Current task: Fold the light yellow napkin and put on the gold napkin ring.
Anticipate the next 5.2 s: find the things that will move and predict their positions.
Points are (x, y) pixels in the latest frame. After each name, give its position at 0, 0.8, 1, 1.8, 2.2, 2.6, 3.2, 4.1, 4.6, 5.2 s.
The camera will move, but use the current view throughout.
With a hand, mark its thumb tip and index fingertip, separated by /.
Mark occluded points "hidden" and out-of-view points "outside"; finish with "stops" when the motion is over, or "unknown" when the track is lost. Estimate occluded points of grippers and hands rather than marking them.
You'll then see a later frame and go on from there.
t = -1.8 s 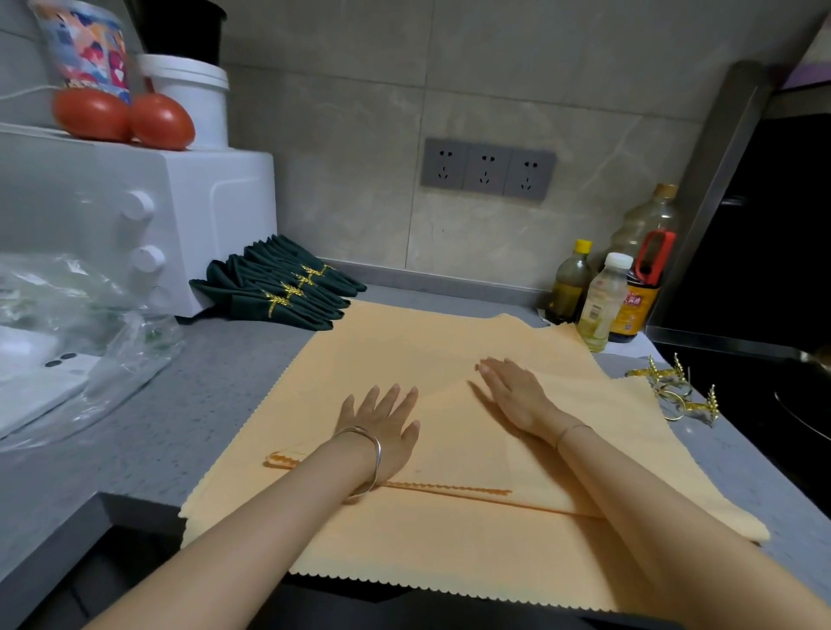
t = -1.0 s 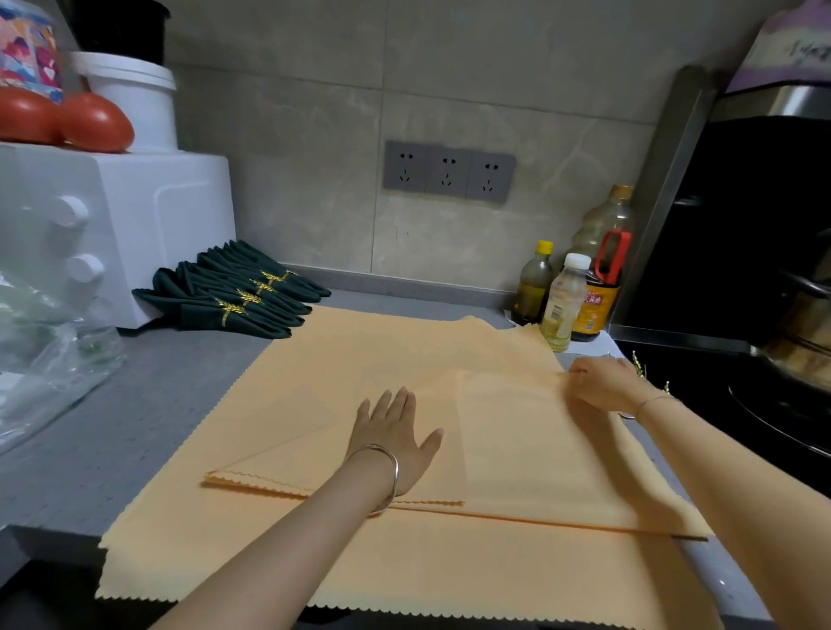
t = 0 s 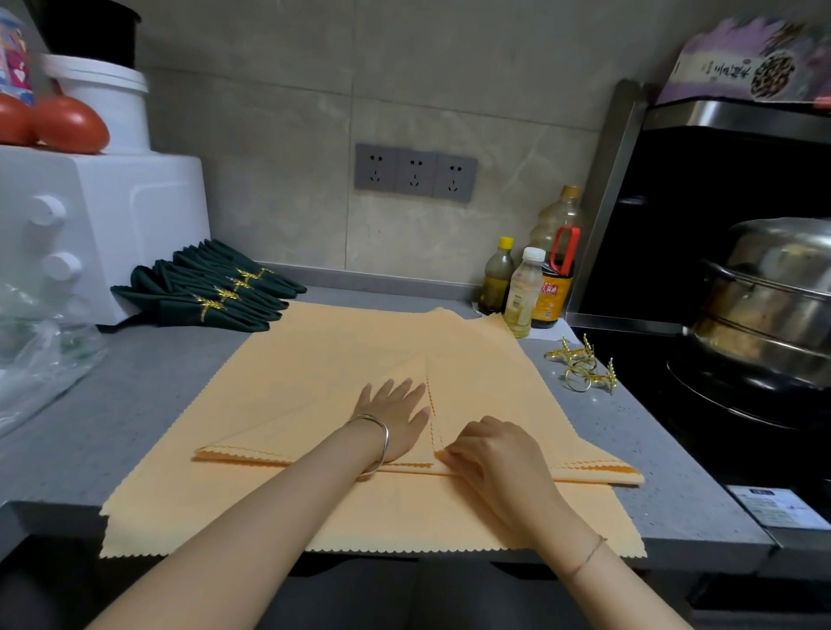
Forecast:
light yellow napkin: (430, 422) (433, 421) (430, 420) (428, 419) (428, 424) (426, 423) (402, 415) (399, 413) (403, 419) (396, 419)
left hand: (424, 404)/(422, 380) (442, 416)/(435, 386) (440, 416)/(434, 385) (449, 440)/(449, 410) (450, 501)/(454, 453) (451, 509)/(450, 457) (456, 508)/(450, 459) (462, 516)/(454, 448) (467, 527)/(454, 449) (418, 480)/(415, 432)
right hand: (440, 451)/(449, 465) (451, 374)/(445, 362) (462, 395)/(460, 375) (521, 467)/(504, 437) (505, 470)/(481, 448) (587, 402)/(584, 401) (433, 357)/(436, 355) (462, 342)/(450, 344) (484, 465)/(460, 436) (460, 459)/(446, 442)

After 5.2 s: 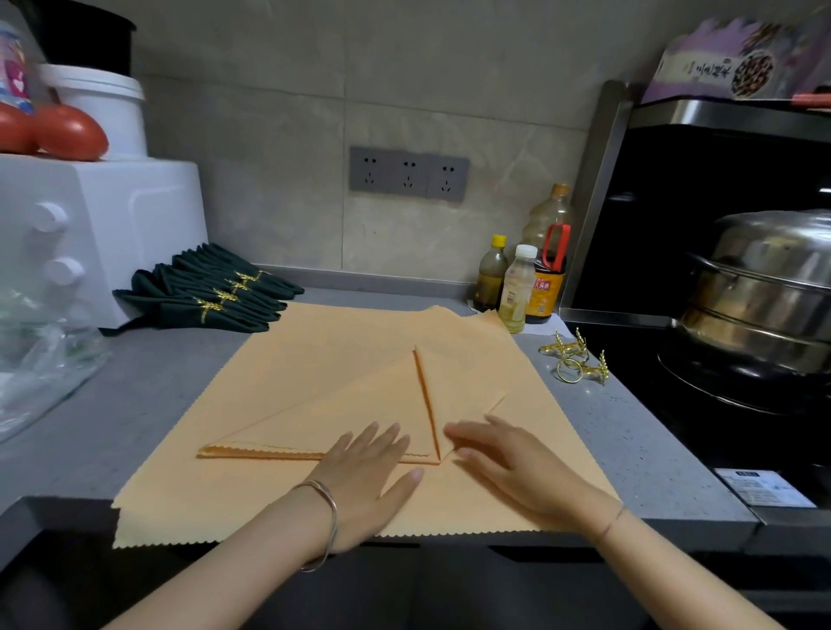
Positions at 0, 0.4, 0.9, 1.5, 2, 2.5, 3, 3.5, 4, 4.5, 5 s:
light yellow napkin: (395, 412) (392, 410) (403, 430) (422, 393) (443, 401) (433, 410) (426, 406) (418, 407) (425, 409) (429, 406) (420, 399)
left hand: (417, 469)/(413, 424) (416, 469)/(424, 435) (330, 430)/(346, 437) (379, 385)/(349, 402) (401, 375)/(387, 387) (405, 361)/(401, 362) (425, 417)/(399, 379) (414, 414)/(402, 382) (425, 417)/(426, 386) (425, 418)/(426, 387) (447, 425)/(429, 391)
right hand: (457, 448)/(444, 433) (431, 462)/(424, 461) (472, 458)/(467, 459) (463, 442)/(478, 447) (491, 384)/(493, 374) (476, 383)/(483, 378) (468, 370)/(470, 361) (432, 387)/(415, 376) (449, 379)/(441, 361) (474, 446)/(463, 419) (477, 402)/(487, 407)

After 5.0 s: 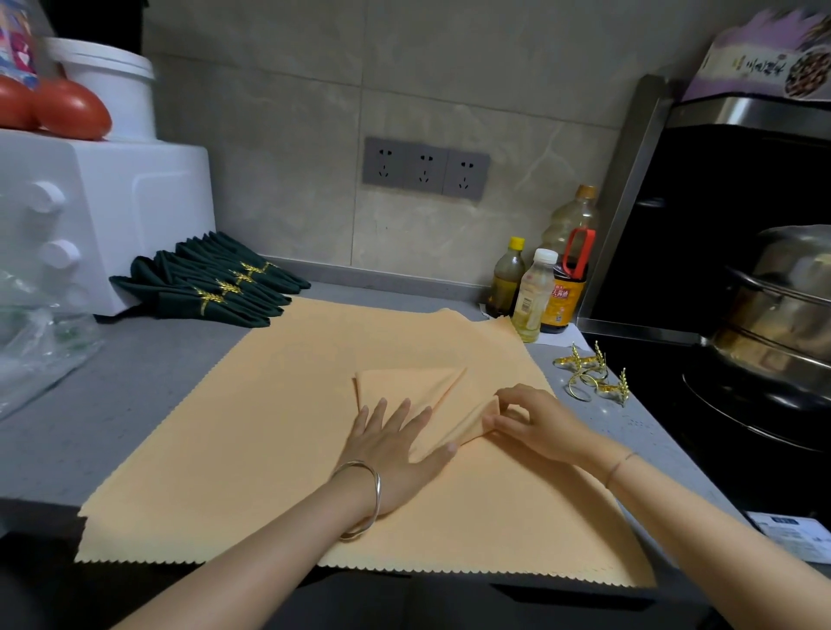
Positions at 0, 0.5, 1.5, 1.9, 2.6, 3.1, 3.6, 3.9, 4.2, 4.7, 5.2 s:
light yellow napkin: (422, 412) (416, 407) (460, 443) (464, 448) (466, 448) (458, 442) (468, 427) (463, 426) (467, 425) (457, 421) (469, 380)
left hand: (450, 443)/(432, 403) (422, 425)/(432, 400) (426, 420)/(392, 356) (451, 416)/(456, 388) (451, 422)/(458, 386) (425, 498)/(441, 442) (445, 417)/(418, 425) (439, 414)/(463, 372) (446, 421)/(455, 396) (440, 418)/(456, 397) (433, 366)/(431, 307)
right hand: (484, 418)/(494, 425) (462, 401)/(485, 411) (458, 395)/(480, 388) (462, 397)/(474, 392) (530, 471)/(512, 448) (496, 494)/(504, 466) (495, 446)/(517, 457) (489, 445)/(488, 414) (490, 440)/(486, 419) (497, 438)/(472, 401) (495, 404)/(505, 414)

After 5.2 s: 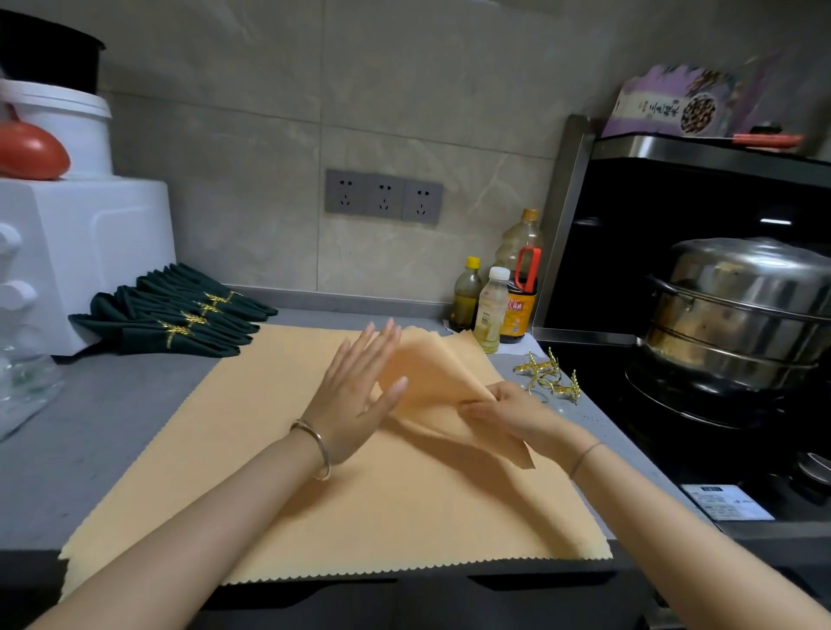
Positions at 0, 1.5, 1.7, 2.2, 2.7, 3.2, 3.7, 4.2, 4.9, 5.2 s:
light yellow napkin: (439, 390) (409, 463) (417, 444) (415, 437) (426, 446) (451, 410) (449, 379) (438, 377) (446, 383) (445, 383)
gold napkin ring: (541, 390) (541, 390) (541, 390) (541, 390) (541, 390) (541, 390) (536, 379) (537, 372) (473, 388) (472, 386)
left hand: (407, 379)/(401, 326) (398, 486)/(407, 460) (402, 437)/(355, 424) (405, 405)/(377, 407) (441, 473)/(441, 423) (450, 411)/(462, 395) (457, 382)/(455, 375) (446, 378)/(445, 373) (458, 384)/(454, 381) (460, 396)/(460, 360)
right hand: (464, 411)/(473, 418) (447, 468)/(443, 469) (447, 459)/(446, 466) (441, 452)/(454, 450) (440, 449)/(469, 444) (512, 394)/(524, 401) (523, 382)/(530, 368) (528, 373)/(538, 362) (467, 408)/(468, 380) (478, 401)/(479, 383)

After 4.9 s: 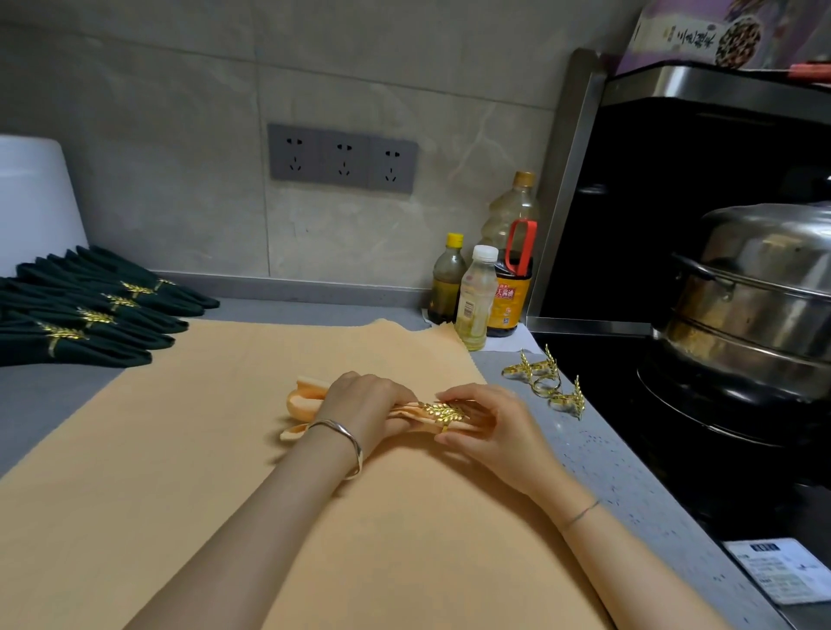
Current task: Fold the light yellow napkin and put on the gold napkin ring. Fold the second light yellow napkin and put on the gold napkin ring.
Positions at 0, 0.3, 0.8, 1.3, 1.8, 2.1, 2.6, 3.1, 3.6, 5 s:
light yellow napkin: (400, 413) (401, 411) (403, 411) (389, 418) (336, 355) (273, 284) (237, 285) stops
gold napkin ring: (441, 414) (442, 408) (428, 403) (413, 410) (380, 363) (310, 292) (265, 290) (256, 293) stops
light yellow napkin: (266, 442) (266, 442) (266, 442) (266, 442) (266, 442) (266, 442) (266, 442) (266, 442) (266, 442) (361, 479)
left hand: (425, 404)/(421, 396) (427, 419)/(429, 369) (433, 407)/(439, 378) (388, 418)/(395, 357) (228, 360)/(218, 322) (238, 370)/(238, 342) (238, 371)/(240, 343) (238, 370)/(244, 348) (281, 536)/(297, 463) (86, 551)/outside
right hand: (434, 438)/(437, 399) (452, 424)/(454, 401) (464, 410)/(460, 402) (429, 448)/(430, 401) (367, 385)/(377, 361) (294, 307)/(307, 298) (250, 295)/(265, 287) (306, 339)/(319, 325) (342, 546)/(346, 472) (528, 593)/(560, 594)

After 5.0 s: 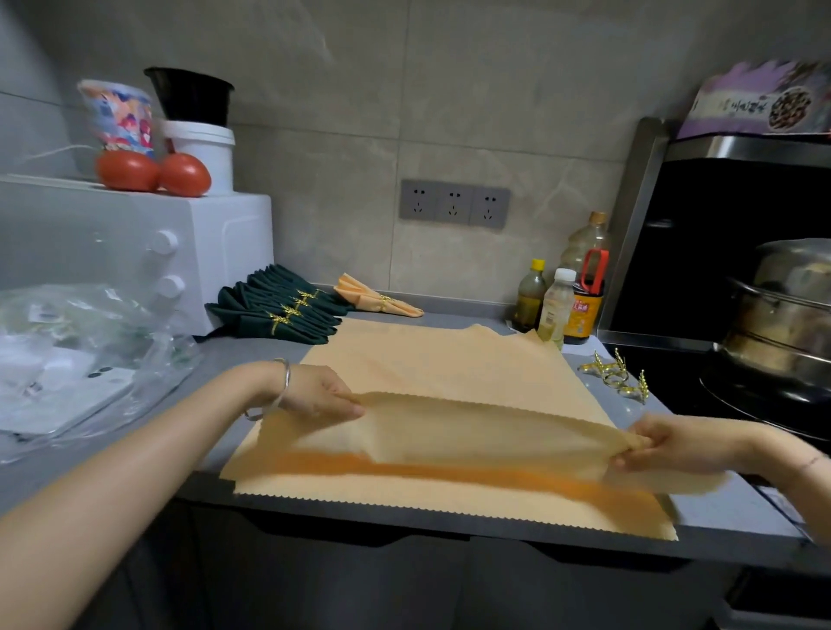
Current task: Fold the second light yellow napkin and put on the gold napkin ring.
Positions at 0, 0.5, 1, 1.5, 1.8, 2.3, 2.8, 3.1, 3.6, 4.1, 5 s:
light yellow napkin: (474, 429) (459, 452) (438, 450) (433, 452) (446, 453) (446, 456) (453, 436) (447, 425) (447, 420) (447, 418) (463, 433)
left hand: (370, 410)/(328, 406) (371, 380)/(339, 365) (358, 363)/(348, 359) (349, 362)/(348, 362) (366, 352)/(367, 356) (374, 352)/(370, 354) (432, 406)/(427, 388) (429, 415)/(426, 390) (392, 409)/(378, 383) (357, 400)/(341, 376) (356, 398)/(325, 371)
right hand: (606, 463)/(626, 472) (567, 390)/(599, 403) (520, 370)/(522, 371) (514, 369)/(517, 369) (532, 375)/(536, 378) (534, 376)/(544, 380) (465, 386)/(463, 374) (438, 413)/(437, 391) (541, 422)/(548, 402) (551, 416)/(563, 399) (365, 358)/(373, 349)

